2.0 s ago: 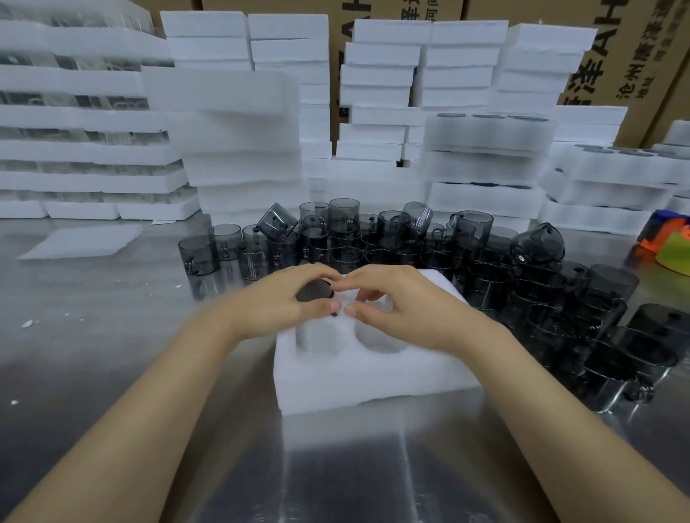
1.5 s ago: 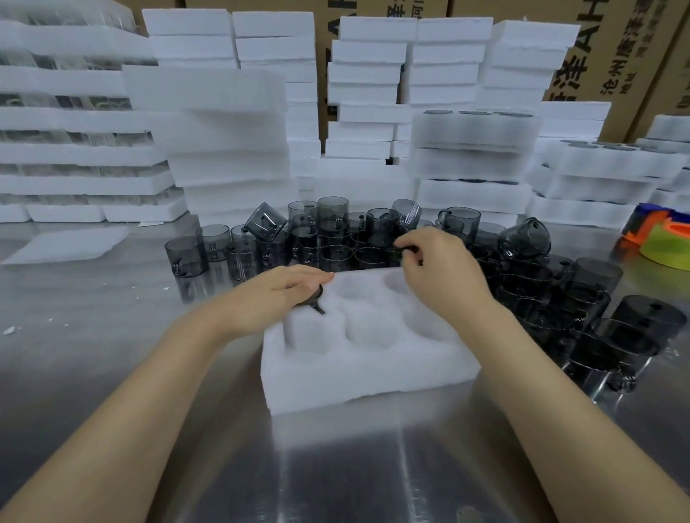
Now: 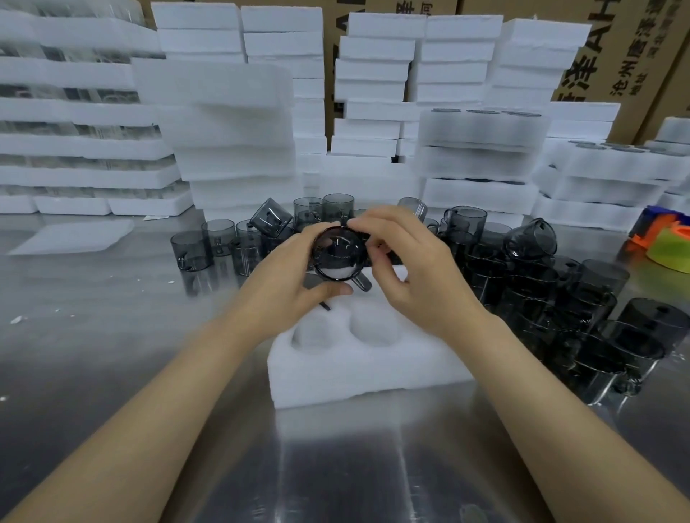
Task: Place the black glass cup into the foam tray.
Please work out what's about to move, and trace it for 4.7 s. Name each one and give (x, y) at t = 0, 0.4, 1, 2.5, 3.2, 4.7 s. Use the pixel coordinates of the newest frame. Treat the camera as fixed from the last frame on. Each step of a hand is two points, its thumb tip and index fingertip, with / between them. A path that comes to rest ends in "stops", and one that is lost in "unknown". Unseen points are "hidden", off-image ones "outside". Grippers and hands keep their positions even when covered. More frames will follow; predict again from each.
black glass cup: (340, 254) (348, 264) (366, 240) (359, 278) stops
left hand: (353, 286)/(342, 225) (337, 281)/(351, 223) (327, 267)/(343, 224) (332, 275)/(345, 249) (335, 279)/(349, 277) (339, 281)/(333, 216)
right hand: (374, 245)/(351, 218) (337, 290)/(336, 225) (358, 261)/(365, 205) (358, 282)/(343, 271) (407, 239)/(400, 255) (360, 262)/(346, 259)

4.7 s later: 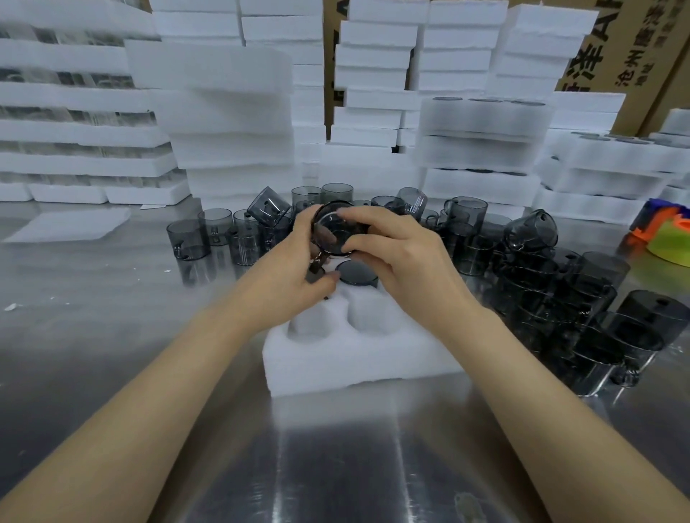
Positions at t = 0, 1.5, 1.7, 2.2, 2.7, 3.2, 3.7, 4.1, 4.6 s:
black glass cup: (337, 229) (338, 228) (339, 226) (352, 224) (355, 239) (407, 259) stops
left hand: (337, 271)/(331, 204) (334, 276)/(327, 192) (346, 275)/(326, 196) (339, 259)/(328, 216) (343, 255)/(352, 224) (293, 264)/(338, 251) (226, 253)/(239, 230) (247, 257)/(243, 228) (215, 260)/(186, 228)
right hand: (357, 251)/(344, 247) (358, 250)/(352, 214) (361, 249)/(354, 217) (347, 247)/(357, 198) (363, 225)/(357, 216) (398, 254)/(390, 234) (399, 241)/(389, 226) (398, 249)/(372, 233) (396, 253)/(370, 218)

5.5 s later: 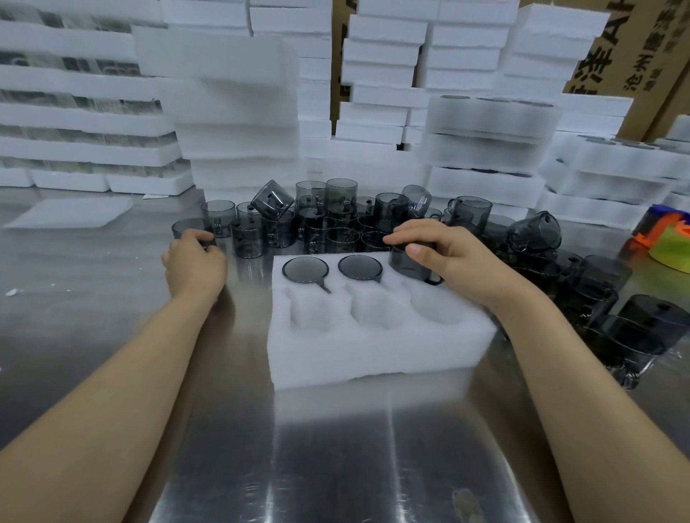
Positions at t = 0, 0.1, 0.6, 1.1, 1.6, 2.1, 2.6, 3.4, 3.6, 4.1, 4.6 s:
black glass cup: (192, 236) (193, 237) (197, 237) (213, 219) (349, 255) (341, 257) (342, 253) (314, 301) (313, 302) (311, 306) (310, 314)
left hand: (204, 249)/(207, 236) (203, 248)/(209, 235) (205, 248)/(214, 236) (215, 214)/(225, 204) (321, 218)/(331, 213) (323, 219)/(337, 201) (295, 222)/(327, 202) (250, 255)/(269, 232) (245, 253)/(258, 233) (216, 235)/(211, 220) (211, 220)/(205, 216)
right hand: (407, 248)/(385, 239) (405, 251)/(383, 244) (409, 272)/(389, 251) (410, 259)/(390, 231) (368, 260)/(346, 221) (336, 288)/(332, 222) (338, 285)/(333, 220) (310, 302)/(300, 263) (312, 304)/(302, 268) (310, 309)/(293, 272) (302, 326)/(288, 290)

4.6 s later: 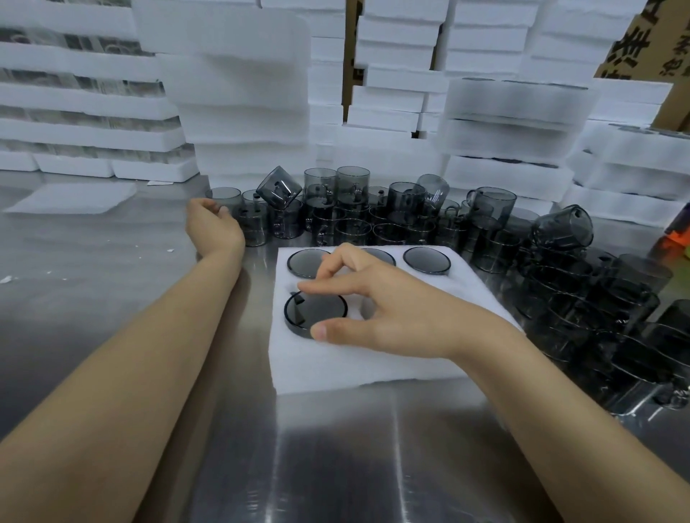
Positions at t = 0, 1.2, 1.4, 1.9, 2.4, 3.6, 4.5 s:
black glass cup: (225, 205) (392, 193) (405, 200) (368, 219) (370, 217) (392, 291) (388, 309)
left hand: (215, 208)/(208, 203) (346, 226)/(330, 231) (347, 228)/(339, 234) (328, 209)/(325, 200) (324, 203)/(322, 190) (310, 200)/(312, 189) (250, 233)/(247, 216)
right hand: (307, 326)/(292, 285) (410, 187)/(420, 161) (386, 219)/(400, 168) (363, 250)/(381, 188) (356, 258)/(378, 203) (366, 311)/(366, 262) (367, 323)/(344, 291)

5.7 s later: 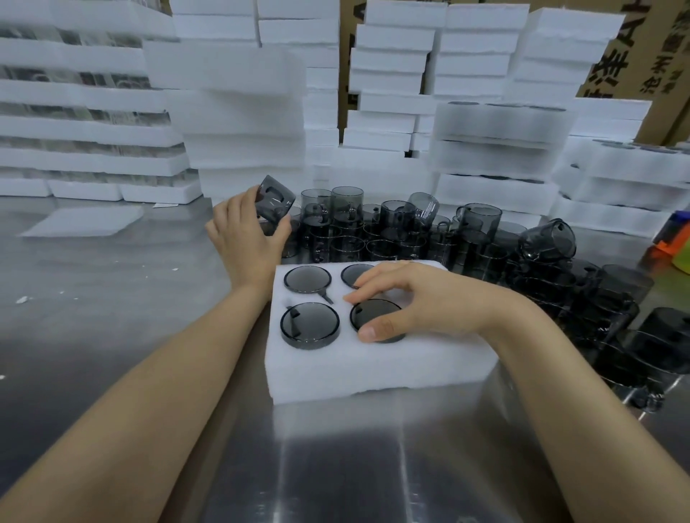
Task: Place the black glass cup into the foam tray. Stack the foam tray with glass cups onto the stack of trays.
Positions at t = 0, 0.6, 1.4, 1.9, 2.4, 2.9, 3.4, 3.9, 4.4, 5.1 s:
black glass cup: (273, 201) (307, 194) (348, 242) (404, 259) (446, 306) (447, 310) (445, 315) (443, 315) (447, 321) hidden
left hand: (286, 213)/(256, 190) (307, 220)/(308, 188) (345, 268)/(334, 199) (322, 241)/(326, 200) (317, 235)/(324, 215) (312, 230)/(325, 224) (309, 231)/(322, 224) (308, 231)/(322, 225) (308, 230)/(321, 227) (283, 223)/(300, 224)
right hand: (360, 335)/(340, 304) (364, 254)/(373, 194) (331, 283)/(347, 200) (390, 269)/(391, 226) (433, 325)/(406, 280) (448, 320)/(410, 285) (444, 331)/(405, 294) (434, 335)/(404, 300) (396, 320)/(414, 303) (374, 364)/(369, 335)

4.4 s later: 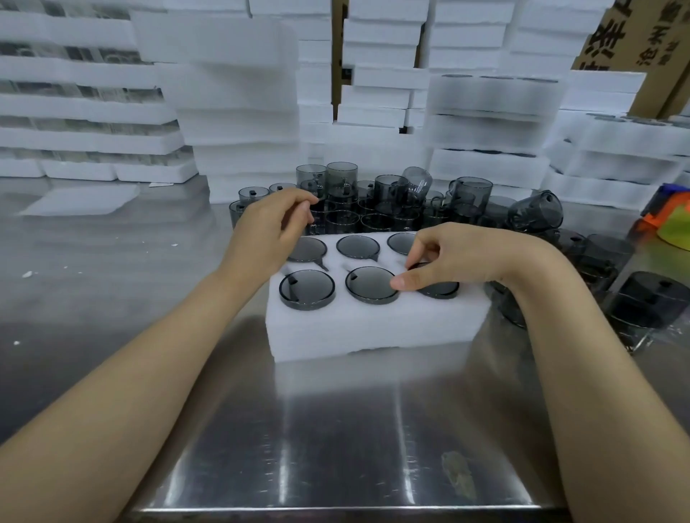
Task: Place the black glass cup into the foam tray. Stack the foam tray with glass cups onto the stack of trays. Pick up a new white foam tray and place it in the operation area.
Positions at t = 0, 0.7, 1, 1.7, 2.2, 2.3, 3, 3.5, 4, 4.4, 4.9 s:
white foam tray: (373, 297) (373, 297) (371, 296) (496, 26) (491, 57) stops
white foam tray: (376, 141) (376, 141) (376, 141) (376, 141) (376, 141) (376, 141) (370, 130) (356, 100) (340, 300) (342, 293) (342, 293)
left hand: (303, 202)/(316, 199) (279, 195)/(295, 196) (242, 197)/(262, 196) (276, 198)/(293, 202) (300, 211)/(312, 218) (302, 212)/(313, 219) (306, 218)/(317, 222) (286, 207)/(299, 211) (202, 224)/(226, 221) (260, 199)/(271, 240) (275, 225)/(278, 237)
right hand: (388, 283)/(406, 270) (368, 322)/(363, 298) (370, 349)/(391, 307) (490, 44)/(504, 20) (492, 63)/(496, 23) (485, 61)/(486, 21) (386, 148)/(379, 150) (379, 114)/(370, 106) (376, 352)/(370, 339) (437, 165)/(420, 164) (412, 204)/(416, 188)

